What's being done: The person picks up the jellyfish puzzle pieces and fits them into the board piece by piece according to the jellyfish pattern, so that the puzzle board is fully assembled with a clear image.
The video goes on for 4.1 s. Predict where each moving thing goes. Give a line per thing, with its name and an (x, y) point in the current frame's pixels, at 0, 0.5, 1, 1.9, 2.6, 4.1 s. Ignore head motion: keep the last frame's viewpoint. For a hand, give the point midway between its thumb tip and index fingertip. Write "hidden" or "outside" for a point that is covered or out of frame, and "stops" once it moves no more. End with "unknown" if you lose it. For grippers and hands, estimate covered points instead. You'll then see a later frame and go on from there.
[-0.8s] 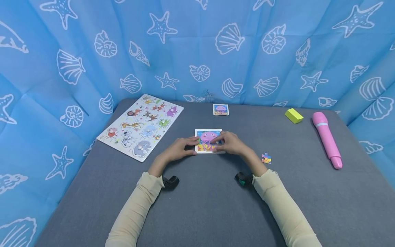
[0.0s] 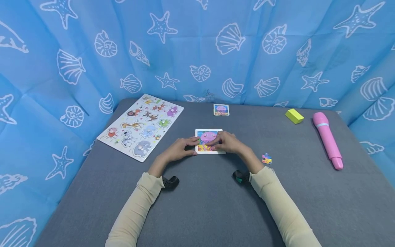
blue, pink and yellow jellyfish puzzle piece: (267, 159) (267, 159) (267, 159) (266, 158) (265, 154) (220, 147)
right hand: (213, 147) (221, 146) (243, 145) (273, 159) (272, 156) (224, 147)

